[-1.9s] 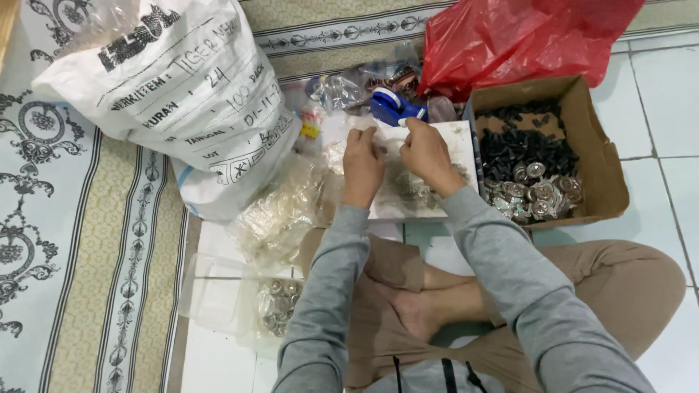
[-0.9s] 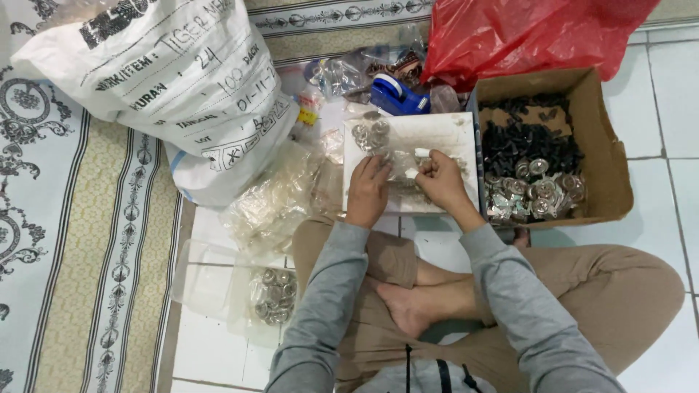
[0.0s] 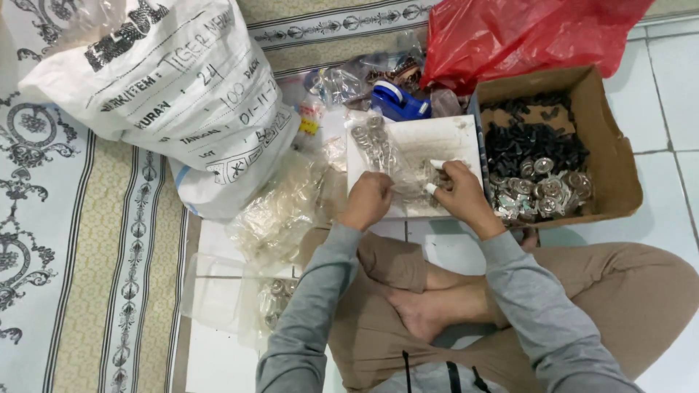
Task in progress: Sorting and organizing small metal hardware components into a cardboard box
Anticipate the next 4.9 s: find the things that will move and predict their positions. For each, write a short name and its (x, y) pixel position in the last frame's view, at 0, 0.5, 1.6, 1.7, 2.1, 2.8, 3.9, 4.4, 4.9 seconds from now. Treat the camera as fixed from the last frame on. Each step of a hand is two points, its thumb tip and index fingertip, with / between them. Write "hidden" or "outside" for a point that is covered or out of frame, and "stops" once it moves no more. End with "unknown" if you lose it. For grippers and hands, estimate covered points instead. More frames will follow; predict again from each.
left hand: (389, 192)/(392, 187) (395, 204)/(389, 177) (387, 195)/(383, 190) (381, 175)/(382, 173) (389, 174)/(379, 168) (385, 163)/(380, 155) (401, 170)/(385, 151) stops
right hand: (440, 188)/(439, 177) (417, 194)/(408, 183) (411, 187)/(407, 179) (409, 172)/(405, 169) (404, 166)/(410, 156) (401, 154)/(406, 149) (425, 98)/(425, 95) (411, 99)/(421, 90) (415, 103)/(419, 101)

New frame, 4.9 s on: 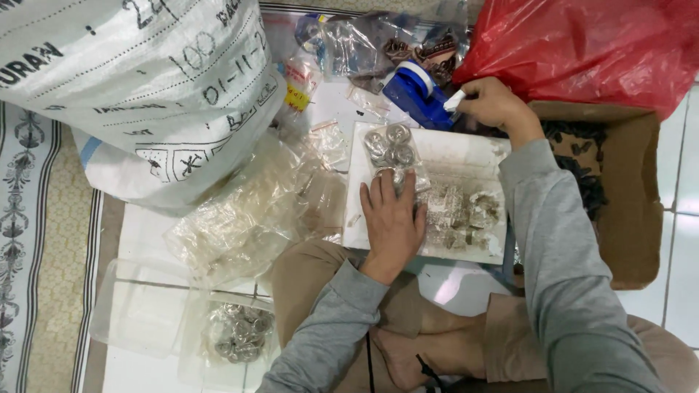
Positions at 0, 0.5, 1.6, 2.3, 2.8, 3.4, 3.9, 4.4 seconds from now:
left hand: (425, 207)/(411, 172) (423, 209)/(411, 173) (405, 187)/(401, 179) (409, 205)/(401, 185) (409, 205)/(401, 178) (408, 199)/(398, 174) (413, 204)/(394, 169) (399, 182)/(399, 176)
right hand: (448, 108)/(451, 104) (469, 124)/(472, 118) (409, 161)/(410, 154) (399, 166)/(405, 159) (411, 146)/(431, 122) (435, 156)/(444, 130) (482, 166)/(456, 156) (480, 190)/(460, 178)

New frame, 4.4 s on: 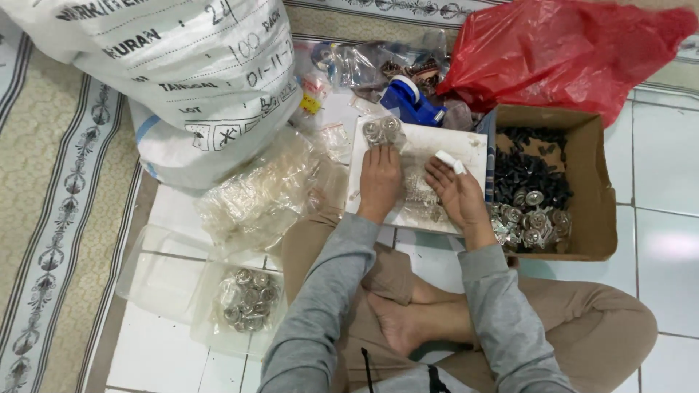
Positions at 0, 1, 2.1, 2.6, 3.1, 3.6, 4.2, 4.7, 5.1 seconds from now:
clear plastic bag of round metal parts: (383, 135) (403, 162) (248, 296) (261, 293) stops
left hand: (393, 157)/(392, 153) (379, 168)/(371, 158) (267, 320)/(259, 318) outside (542, 222)/(530, 224) (545, 221)/(538, 208) (529, 220)/(531, 217) (522, 217)/(526, 216) (540, 211)/(540, 206)
right hand: (459, 167)/(442, 159) (424, 163)/(434, 161) (287, 268)/(286, 256) (352, 281)/(344, 247) (577, 211)/(577, 200) (584, 222)/(578, 216) (584, 223)/(577, 220) (559, 217)/(563, 203) (552, 215)/(556, 206)

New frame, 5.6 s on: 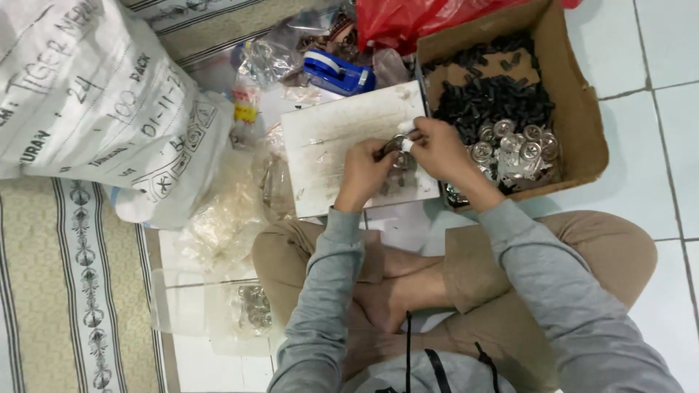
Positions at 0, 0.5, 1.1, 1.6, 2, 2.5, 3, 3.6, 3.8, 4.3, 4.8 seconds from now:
handful of round silver metal parts: (398, 153) (366, 142) stops
handful of round silver metal parts: hidden hidden hidden hidden hidden (413, 143) (377, 149) (381, 154) stops
left hand: (398, 153)/(397, 146) (363, 164)/(345, 137) (488, 133)/(485, 125) (488, 129)/(495, 121) (489, 132)/(497, 115) (396, 149)/(394, 134) (369, 158)/(354, 132) (486, 152)/(487, 147) (487, 146)/(483, 148) (496, 150)/(499, 147) (496, 149)/(499, 146)
right hand: (417, 144)/(412, 135) (399, 150)/(393, 141) (515, 135)/(524, 117) (511, 129)/(520, 110) (516, 128)/(509, 105) (434, 136)/(433, 111) (392, 172)/(384, 144) (544, 153)/(553, 131) (536, 145)/(542, 135) (536, 136)/(542, 128) (541, 136)/(539, 131)

